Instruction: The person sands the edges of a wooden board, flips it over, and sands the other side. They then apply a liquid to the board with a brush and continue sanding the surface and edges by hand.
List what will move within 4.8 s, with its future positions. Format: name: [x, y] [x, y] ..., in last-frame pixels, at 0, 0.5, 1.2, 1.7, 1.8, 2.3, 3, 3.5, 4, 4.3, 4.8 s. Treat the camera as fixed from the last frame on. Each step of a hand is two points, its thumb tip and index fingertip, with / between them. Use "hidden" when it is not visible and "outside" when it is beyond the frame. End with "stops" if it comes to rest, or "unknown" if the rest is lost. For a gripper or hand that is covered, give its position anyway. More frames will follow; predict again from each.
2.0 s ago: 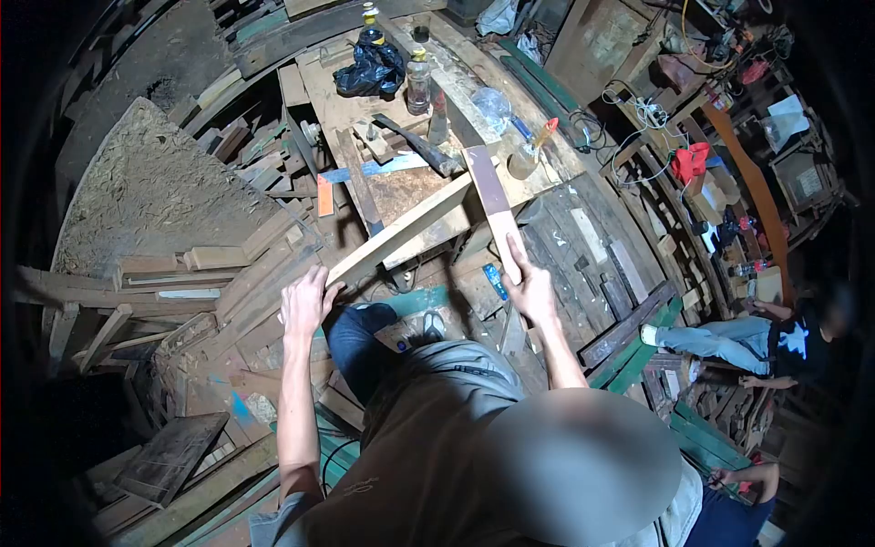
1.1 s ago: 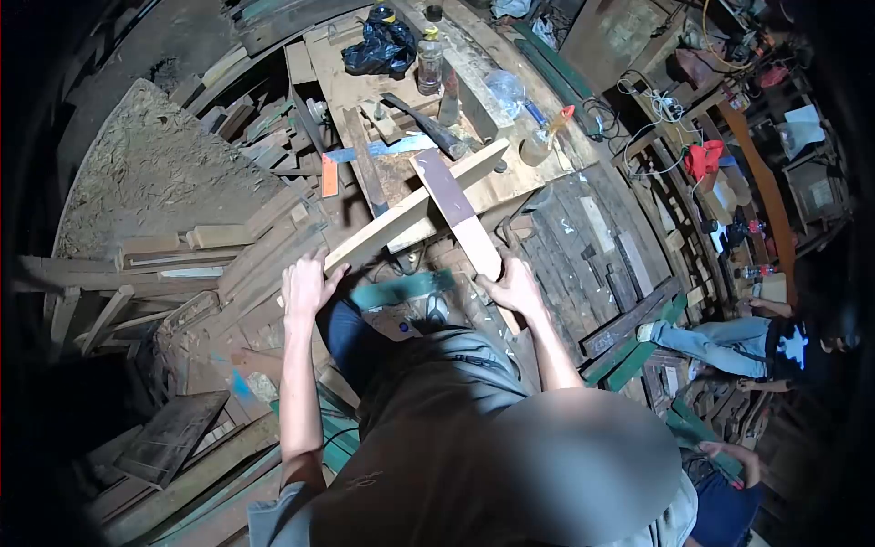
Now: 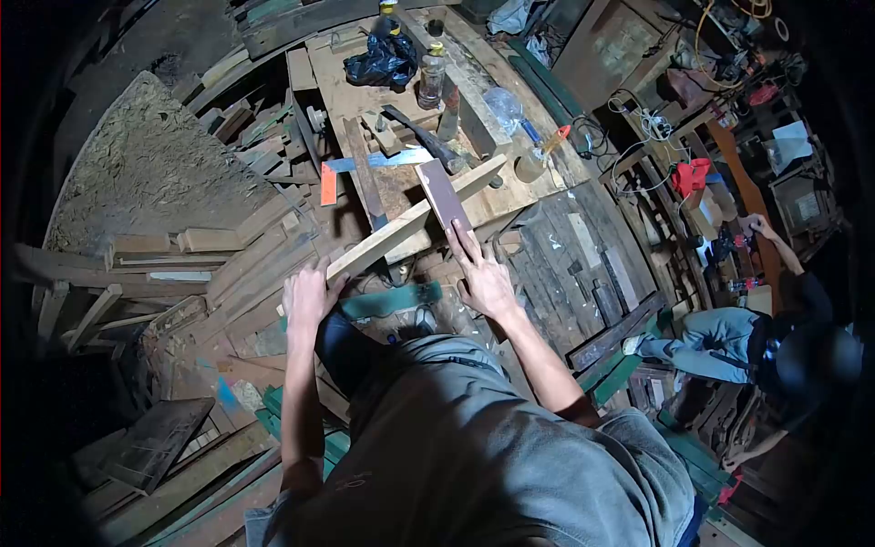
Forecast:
wooden sanding stick with purple sandpaper: [468, 250] [465, 250] [479, 233] [475, 231] [477, 229] [470, 240] [501, 219] [513, 215] [505, 220] [481, 239] [504, 229]
right hand: [466, 285]/[451, 228] [463, 280]/[450, 218] [466, 243]/[464, 202] [467, 243]/[460, 195] [473, 241]/[460, 193] [459, 250]/[450, 196] [489, 229]/[480, 184] [503, 226]/[496, 181] [495, 230]/[489, 185] [478, 249]/[456, 206] [499, 239]/[484, 197]

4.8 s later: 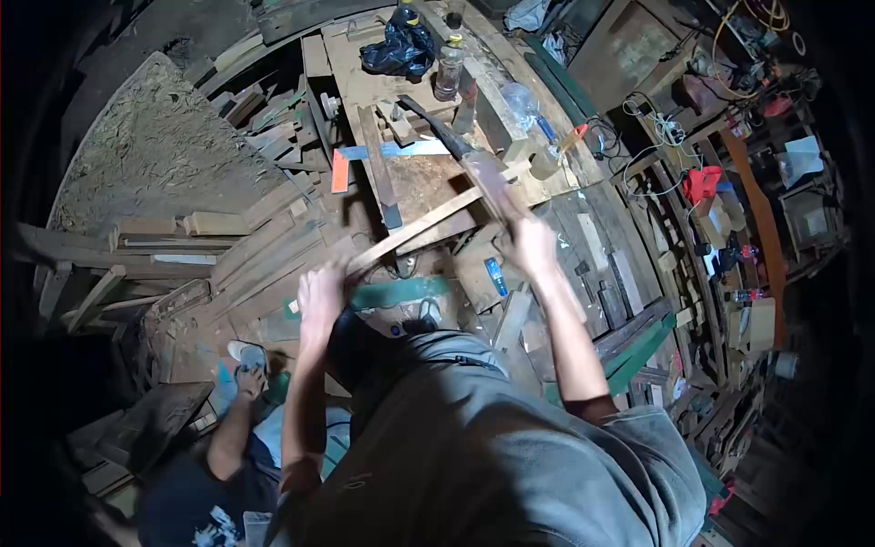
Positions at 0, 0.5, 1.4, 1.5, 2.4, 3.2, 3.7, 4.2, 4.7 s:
wooden sanding stick with purple sandpaper: [518, 226] [528, 233] [539, 219] [519, 228] [533, 216] [466, 255] [501, 233] [538, 222] [561, 286]
left hand: [356, 277]/[345, 262] [353, 282]/[350, 268] [352, 276]/[343, 262] [353, 272]/[341, 260] [351, 273]/[341, 258] [356, 265]/[339, 255] [350, 268]/[339, 252] [351, 273]/[341, 257] [357, 263]/[335, 247]
right hand: [512, 235]/[499, 192] [520, 241]/[514, 199] [530, 230]/[525, 187] [509, 232]/[505, 191] [529, 225]/[519, 183] [462, 263]/[438, 224] [496, 241]/[486, 196] [531, 229]/[528, 192] [554, 288]/[567, 247]

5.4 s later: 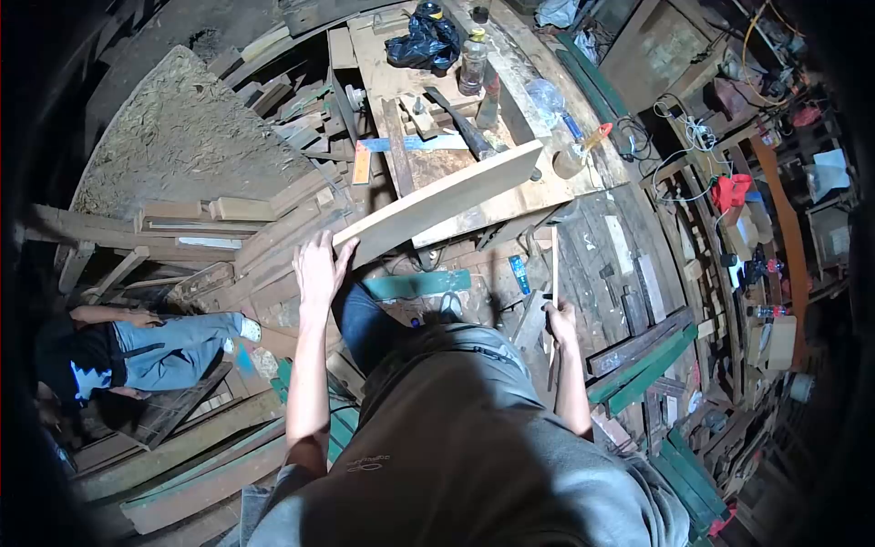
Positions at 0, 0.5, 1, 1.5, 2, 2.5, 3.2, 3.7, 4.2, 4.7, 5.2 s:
flat rectangular wooden board: [425, 211] [430, 233] [455, 236] [453, 234] [452, 231] [455, 232] [456, 230] [458, 230] [439, 234] [449, 238] [455, 229]
wooden sanding stick with purple sandpaper: [555, 304] [566, 298] [544, 302] [502, 297] [504, 290] [499, 287] [502, 285] [505, 273] [527, 270] [501, 287] [541, 267]
left hand: [356, 240]/[329, 240] [354, 235]/[323, 250] [392, 217]/[366, 231] [428, 263]/[400, 208] [424, 276]/[401, 208] [424, 275]/[401, 208] [425, 272]/[400, 207] [422, 278]/[401, 210] [426, 277]/[401, 209] [428, 282]/[407, 217] [422, 277]/[400, 209]
right hand: [544, 303]/[544, 297] [553, 297]/[554, 289] [537, 309]/[547, 288] [488, 296]/[494, 267] [494, 296]/[497, 269] [496, 288]/[494, 259] [495, 289]/[502, 274] [500, 278]/[501, 266] [516, 258]/[523, 233] [500, 294]/[489, 266] [524, 270]/[532, 246]

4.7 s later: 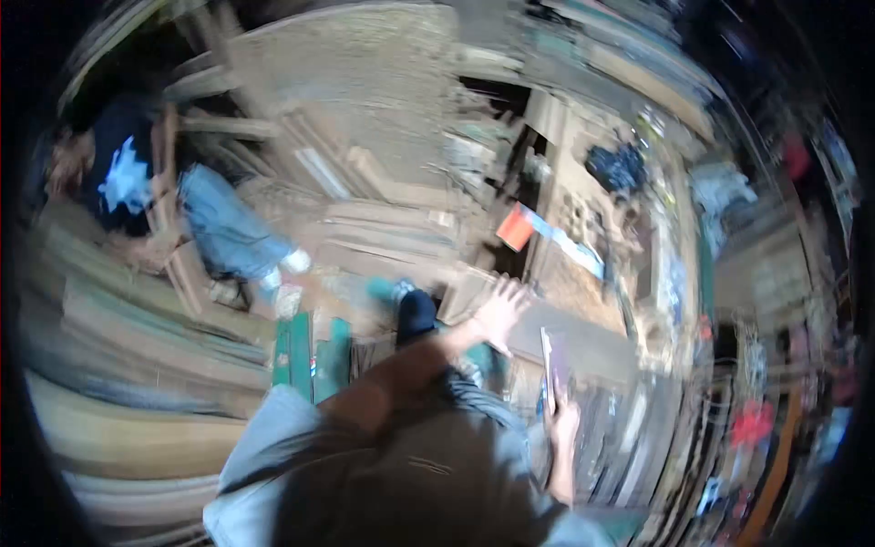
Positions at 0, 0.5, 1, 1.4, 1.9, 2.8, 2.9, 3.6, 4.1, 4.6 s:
wooden sanding stick with purple sandpaper: [554, 398] [590, 403] [552, 394] [552, 396] [588, 410] [576, 400] [573, 408] [552, 388] [566, 396] [593, 399]
right hand: [548, 403]/[557, 377] [577, 397]/[595, 383] [543, 392]/[554, 383] [541, 392]/[553, 384] [577, 402]/[600, 389] [575, 397]/[591, 386] [562, 407]/[574, 393] [542, 385]/[547, 381] [556, 394]/[564, 389] [588, 393]/[597, 389]

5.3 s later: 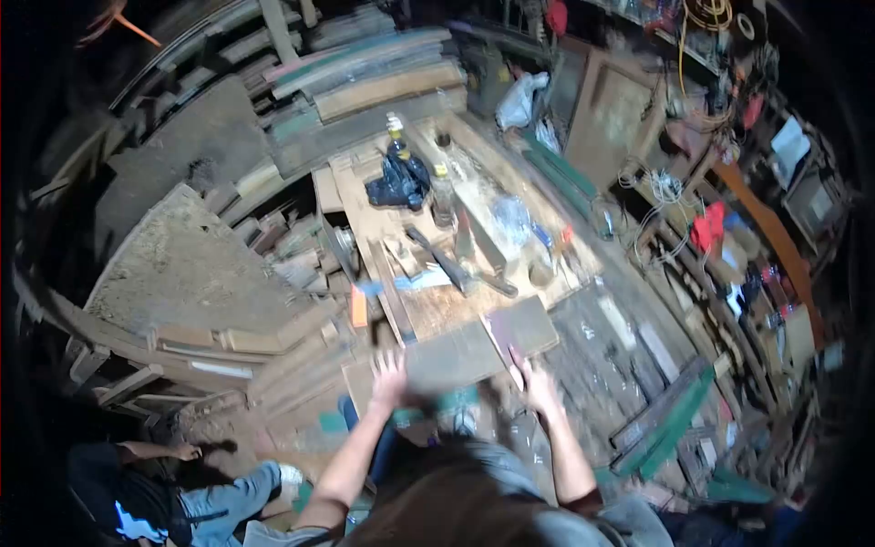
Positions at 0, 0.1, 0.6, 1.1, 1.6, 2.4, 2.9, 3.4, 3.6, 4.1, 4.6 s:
flat rectangular wooden board: [451, 360] [449, 356] [450, 359] [455, 359] [455, 356] [453, 353] [460, 347] [459, 344] [462, 343] [465, 342] [445, 359]
wooden sanding stick with purple sandpaper: [522, 373] [517, 374] [532, 375] [546, 384] [531, 398] [530, 399] [536, 397] [542, 382] [543, 384] [547, 384] [588, 429]
left hand: [422, 398]/[398, 346] [425, 402]/[399, 344] [429, 403]/[400, 345] [427, 401]/[400, 344] [426, 400]/[401, 344] [488, 332]/[476, 303] [487, 328]/[478, 304] [487, 331]/[478, 306] [488, 330]/[480, 304] [489, 331]/[479, 306] [488, 329]/[472, 306]
right hand: [511, 385]/[513, 347] [508, 392]/[529, 341] [526, 402]/[559, 358] [538, 412]/[555, 394] [530, 430]/[546, 417] [520, 425]/[547, 416] [532, 426]/[551, 420] [536, 411]/[553, 408] [536, 416]/[554, 412] [542, 415]/[557, 412] [567, 448]/[579, 454]

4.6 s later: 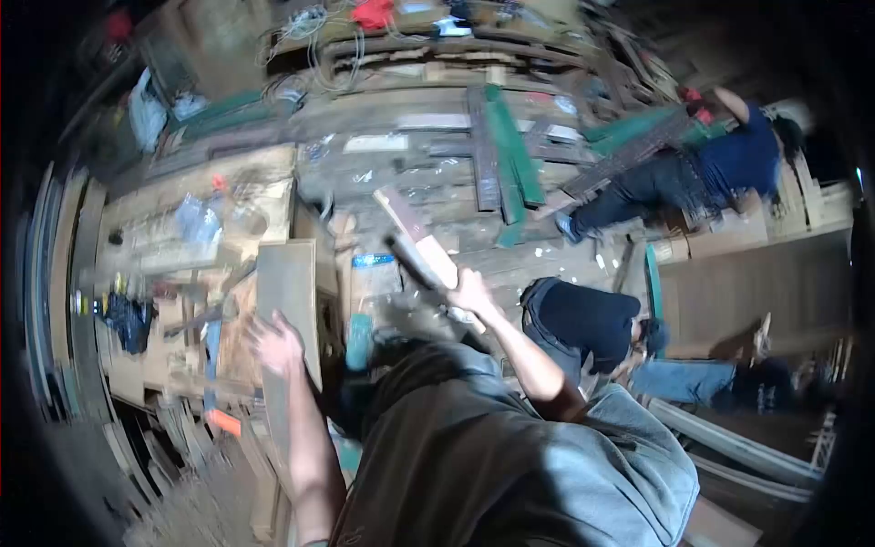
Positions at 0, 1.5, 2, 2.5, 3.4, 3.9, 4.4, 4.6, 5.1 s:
flat rectangular wooden board: [290, 369] [290, 337] [279, 335] [281, 334] [282, 334] [286, 355] [288, 351] [288, 353] [296, 362]
wooden sanding stick with purple sandpaper: [436, 258] [453, 293] [479, 371] [496, 394] [501, 445] [506, 425] [508, 434] [512, 430] [486, 404]
left hand: [276, 313]/[249, 316] [317, 334]/[269, 306] [308, 328]/[265, 303] [310, 324]/[266, 302] [312, 324]/[267, 300] [303, 349]/[258, 344] [305, 362]/[263, 363] [303, 361]/[260, 358] [284, 359]/[248, 347]
right hand: [442, 291]/[459, 278] [458, 322]/[467, 310] [476, 396]/[486, 385] [488, 414]/[495, 410] [493, 452]/[493, 455] [495, 437]/[499, 436] [499, 444]/[503, 438] [504, 439]/[507, 438] [474, 418]/[487, 409]

